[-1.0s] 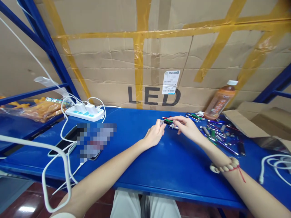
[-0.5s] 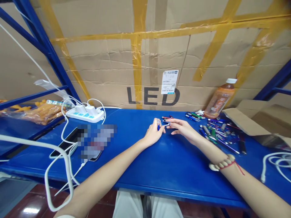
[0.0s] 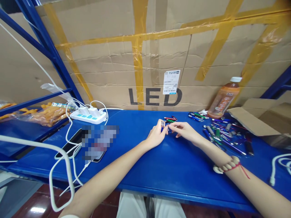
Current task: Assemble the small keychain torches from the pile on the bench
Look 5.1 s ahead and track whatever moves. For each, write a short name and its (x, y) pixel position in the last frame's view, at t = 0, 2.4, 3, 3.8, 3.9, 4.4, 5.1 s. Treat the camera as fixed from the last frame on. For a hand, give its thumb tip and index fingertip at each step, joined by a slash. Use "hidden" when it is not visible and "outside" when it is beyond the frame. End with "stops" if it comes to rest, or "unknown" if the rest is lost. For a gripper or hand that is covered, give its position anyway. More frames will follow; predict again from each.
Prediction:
blue torch barrel: (162, 127) (160, 123) (162, 125) (166, 126) (165, 126) (170, 123) (170, 126)
right hand: (168, 126)/(167, 129) (167, 130)/(163, 130) (166, 131)/(163, 129) (168, 128)/(165, 129) (169, 127)/(165, 127) (172, 122)/(166, 119) (171, 123)/(164, 120)

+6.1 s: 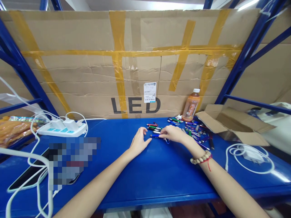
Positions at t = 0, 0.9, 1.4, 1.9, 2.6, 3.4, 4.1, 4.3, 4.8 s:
left hand: (150, 139)/(147, 132) (154, 140)/(155, 133) (152, 138)/(154, 135) (150, 129)/(152, 132) (152, 128)/(149, 127) (147, 130)/(148, 136) (148, 131)/(148, 138) (149, 131)/(150, 136) (152, 132)/(154, 133)
right hand: (159, 136)/(161, 138) (174, 143)/(170, 139) (157, 135)/(155, 131) (150, 132)/(148, 127) (150, 130)/(146, 128) (149, 135)/(146, 130) (150, 134)/(150, 136) (150, 132)/(149, 132) (151, 131)/(147, 128)

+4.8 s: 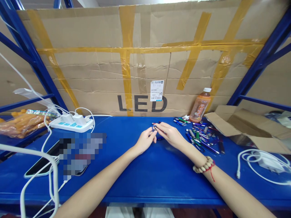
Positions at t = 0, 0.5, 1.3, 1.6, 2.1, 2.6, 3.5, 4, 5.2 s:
blue torch barrel: (160, 138) (160, 138) (162, 140) (161, 132) (156, 127) (156, 130) (155, 131) (155, 133) (154, 136)
small silver button cell: hidden (175, 139) (175, 142) (174, 141) (168, 140) (159, 123) (160, 128) (160, 130) hidden
left hand: (158, 131)/(159, 132) (155, 135)/(156, 134) (158, 140)/(158, 139) (156, 133)/(157, 132) (153, 128)/(155, 124) (157, 132)/(155, 129) (155, 133)/(156, 130) (156, 135)/(158, 132) (155, 136)/(155, 136)
right hand: (157, 130)/(152, 126) (169, 124)/(166, 122) (177, 141)/(176, 140) (176, 141)/(175, 141) (170, 139)/(168, 140) (161, 124)/(159, 124) (160, 129)/(161, 130) (160, 131)/(161, 133) (170, 136)/(169, 136)

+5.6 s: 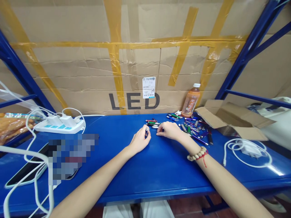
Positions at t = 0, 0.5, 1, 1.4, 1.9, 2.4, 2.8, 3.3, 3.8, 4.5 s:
blue torch barrel: (146, 133) (147, 133) (145, 131) (144, 132) (142, 131) (146, 133) (139, 129) (143, 132) (145, 134) (146, 132)
small silver button cell: (157, 134) (148, 129) hidden hidden hidden hidden hidden hidden hidden hidden
small silver button cell: hidden hidden (162, 134) (159, 135) (156, 116) (147, 131) hidden hidden hidden hidden
left hand: (149, 134)/(149, 133) (149, 134)/(149, 133) (147, 132)/(147, 132) (147, 131)/(145, 133) (143, 131)/(143, 133) (148, 133)/(149, 134) (141, 130)/(141, 130) (144, 132)/(144, 133) (146, 133)/(146, 134) (147, 134)/(148, 134)
right hand: (158, 134)/(159, 133) (149, 129)/(148, 129) (155, 127)/(154, 127) (161, 135)/(160, 135) (158, 119)/(155, 118) (147, 132)/(148, 133) (147, 134)/(143, 129) (147, 135)/(145, 136) (147, 138)/(147, 137) (148, 138)/(148, 137)

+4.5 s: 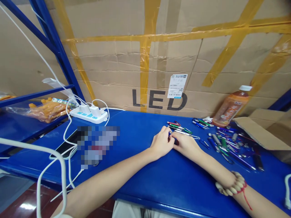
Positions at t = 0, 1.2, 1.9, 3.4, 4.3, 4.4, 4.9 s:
left hand: (170, 137)/(172, 137) (173, 133)/(173, 134) (176, 134)/(179, 133) (175, 133)/(176, 132) (174, 132)/(178, 131) (175, 134)/(178, 133) (175, 137)/(176, 138)
right hand: (170, 141)/(170, 141) (170, 135)/(172, 135) (181, 126)/(176, 125) (180, 128)/(178, 127) (179, 134)/(176, 132) (179, 135)/(177, 134) (178, 138)/(178, 139)

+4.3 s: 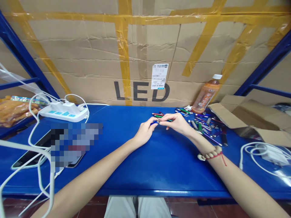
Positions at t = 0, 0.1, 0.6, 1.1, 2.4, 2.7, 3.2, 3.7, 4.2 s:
left hand: (156, 123)/(160, 122) (157, 124)/(160, 123) (158, 127)/(158, 128) (157, 126)/(158, 126) (158, 126)/(162, 126) (158, 128)/(161, 129) (156, 127)/(156, 127) (158, 126)/(161, 122) (157, 124)/(160, 122)
right hand: (160, 124)/(158, 122) (160, 125)/(159, 124) (159, 128)/(160, 129) (159, 126)/(161, 128) (160, 127)/(161, 126) (159, 128)/(162, 129) (157, 125)/(160, 128) (157, 122)/(161, 127) (159, 122)/(159, 122)

